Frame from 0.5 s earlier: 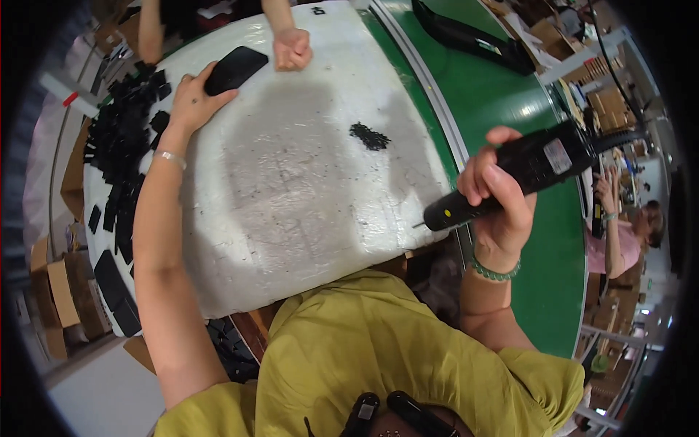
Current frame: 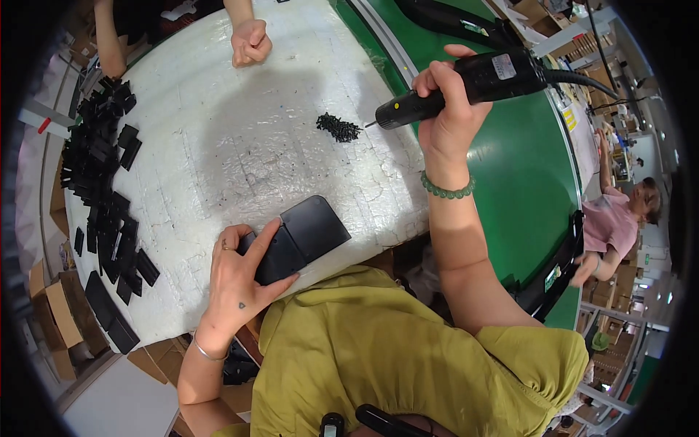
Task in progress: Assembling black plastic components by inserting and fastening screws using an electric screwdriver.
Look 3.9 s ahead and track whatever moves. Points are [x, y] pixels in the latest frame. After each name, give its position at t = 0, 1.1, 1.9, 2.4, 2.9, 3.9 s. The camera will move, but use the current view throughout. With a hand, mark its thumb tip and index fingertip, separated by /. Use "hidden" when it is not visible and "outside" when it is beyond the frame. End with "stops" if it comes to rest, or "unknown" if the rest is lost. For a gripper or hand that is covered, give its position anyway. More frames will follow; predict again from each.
black electric screwdriver: [472, 84] [503, 133] [436, 286] [326, 287] [284, 281] [475, 80]
black plastic panel with rounded corners: [293, 240] [293, 247] [293, 247] [282, 250] [288, 246] [266, 232]
left hand: [290, 281]/[276, 223] [324, 131]/[328, 126] [283, 186]/[318, 175] [286, 245]/[262, 215] [297, 241]/[281, 216] [263, 246]/[246, 212]
right hand: [436, 65]/[448, 51] [528, 118]/[541, 62] [503, 340]/[593, 290] [307, 280]/[276, 206] [264, 275]/[237, 231] [443, 60]/[451, 29]

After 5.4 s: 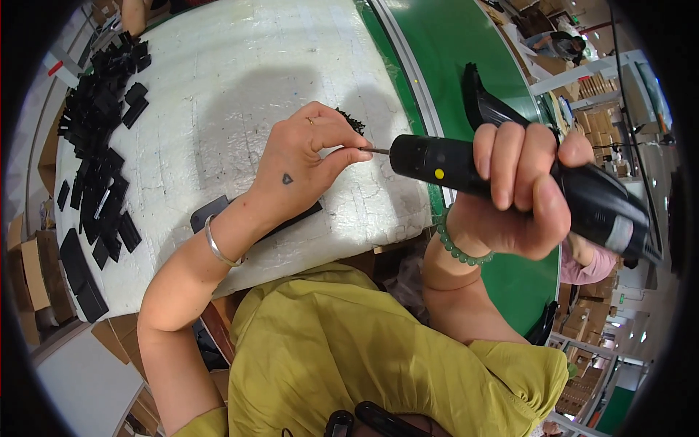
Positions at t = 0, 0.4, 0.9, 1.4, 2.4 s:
black electric screwdriver: [513, 182] [409, 209] [282, 273] [250, 303] [284, 171]
black plastic panel with rounded corners: [265, 222] [265, 222] [258, 209] [257, 211] [211, 215]
left hand: [364, 154]/[364, 147] [259, 179]/[244, 123] [267, 217]/[242, 194] [268, 215]/[244, 194] [97, 188]/[164, 172]
right hand: [548, 192]/[578, 143] [433, 228]/[463, 148] [262, 281]/[265, 222] [229, 308]/[242, 275] [236, 235]/[237, 160]

